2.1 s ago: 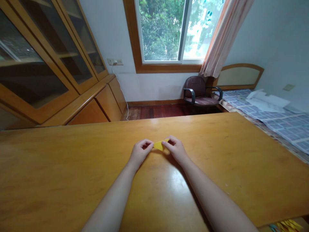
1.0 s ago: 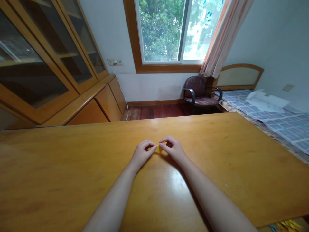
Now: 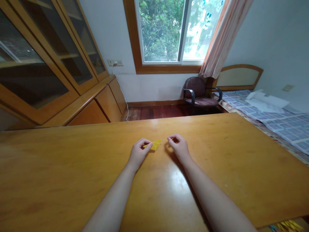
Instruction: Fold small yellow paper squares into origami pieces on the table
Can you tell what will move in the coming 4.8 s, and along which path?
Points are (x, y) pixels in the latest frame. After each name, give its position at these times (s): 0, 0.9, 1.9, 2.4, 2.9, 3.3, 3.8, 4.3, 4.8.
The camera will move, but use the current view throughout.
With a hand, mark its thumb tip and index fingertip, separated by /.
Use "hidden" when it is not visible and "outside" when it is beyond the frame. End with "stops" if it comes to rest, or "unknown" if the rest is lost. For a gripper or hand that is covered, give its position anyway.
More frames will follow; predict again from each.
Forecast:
right hand: (169, 139)/(168, 140) (161, 145)/(164, 150) (165, 140)/(168, 145) (161, 146)/(161, 148) (160, 147)/(160, 149) (168, 139)/(168, 141) (160, 145)/(160, 149) (164, 142)/(164, 146) (165, 141)/(164, 146)

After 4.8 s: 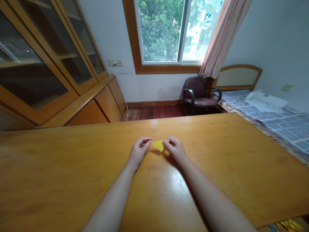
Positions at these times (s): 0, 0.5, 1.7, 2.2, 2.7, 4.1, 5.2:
left hand: (151, 142)/(152, 141) (154, 146)/(155, 148) (151, 142)/(151, 144) (149, 140)/(149, 143) (158, 149)/(158, 139) (159, 150)/(158, 140) (157, 146)/(156, 139)
right hand: (164, 142)/(164, 146) (161, 145)/(161, 147) (163, 142)/(163, 145) (169, 137)/(169, 141) (166, 139)/(166, 142) (166, 140)/(166, 143) (162, 144)/(161, 146)

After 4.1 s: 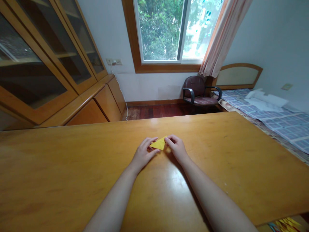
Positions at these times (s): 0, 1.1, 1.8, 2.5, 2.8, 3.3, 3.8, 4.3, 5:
left hand: (159, 149)/(158, 139) (156, 145)/(155, 138) (160, 151)/(160, 143) (154, 145)/(154, 136) (153, 144)/(152, 136) (152, 142)/(151, 140) (151, 141)/(150, 135) (155, 147)/(155, 142) (155, 145)/(150, 143)
right hand: (166, 139)/(166, 142) (162, 143)/(161, 145) (162, 144)/(162, 147) (158, 146)/(163, 151) (158, 146)/(162, 151) (162, 142)/(161, 137) (163, 146)/(157, 144) (163, 143)/(160, 142) (161, 144)/(163, 141)

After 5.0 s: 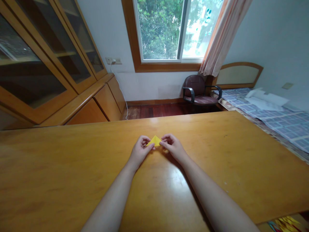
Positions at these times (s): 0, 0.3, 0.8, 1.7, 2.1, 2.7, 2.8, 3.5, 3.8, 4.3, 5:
left hand: (154, 144)/(150, 142) (152, 142)/(151, 137) (156, 147)/(158, 144) (156, 145)/(157, 147) (153, 143)/(153, 146) (153, 143)/(153, 146) (152, 143)/(153, 145) (151, 140)/(152, 141) stops
right hand: (161, 143)/(163, 140) (162, 142)/(163, 138) (162, 142)/(163, 141) (158, 145)/(158, 146) (161, 141)/(161, 143) (160, 142)/(161, 145) (161, 140)/(162, 144) (162, 139)/(162, 142) (163, 138)/(161, 140) (164, 138)/(163, 142) (163, 139)/(161, 139)

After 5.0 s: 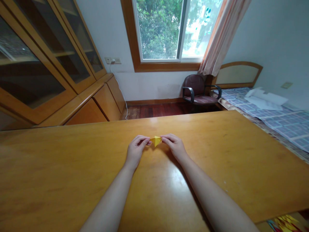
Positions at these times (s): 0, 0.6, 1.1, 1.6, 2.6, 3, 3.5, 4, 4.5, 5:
left hand: (149, 139)/(150, 140) (152, 142)/(152, 142) (152, 142)/(153, 143) (153, 142)/(154, 144) (154, 144)/(155, 145) (154, 144)/(155, 145) (154, 145)/(156, 146) (154, 146)/(156, 147) (155, 146)/(156, 147) (156, 148)/(157, 146)
right hand: (163, 139)/(160, 138) (159, 143)/(157, 141) (160, 143)/(157, 143) (160, 143)/(158, 143) (160, 144)/(157, 144) stops

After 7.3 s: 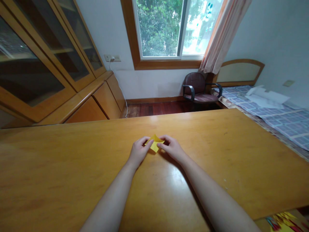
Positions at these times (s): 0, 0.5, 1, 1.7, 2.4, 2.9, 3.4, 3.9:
left hand: (153, 141)/(153, 143) (153, 141)/(152, 138) (152, 141)/(152, 134) (145, 135)/(149, 138) (151, 140)/(150, 134) (154, 143)/(154, 139) (153, 142)/(152, 139) (154, 142)/(151, 131)
right hand: (158, 144)/(157, 141) (159, 145)/(157, 138) (161, 141)/(160, 135) (160, 140)/(160, 142) (160, 141)/(160, 133) (159, 142)/(157, 139) (158, 143)/(157, 139) (160, 142)/(158, 135)

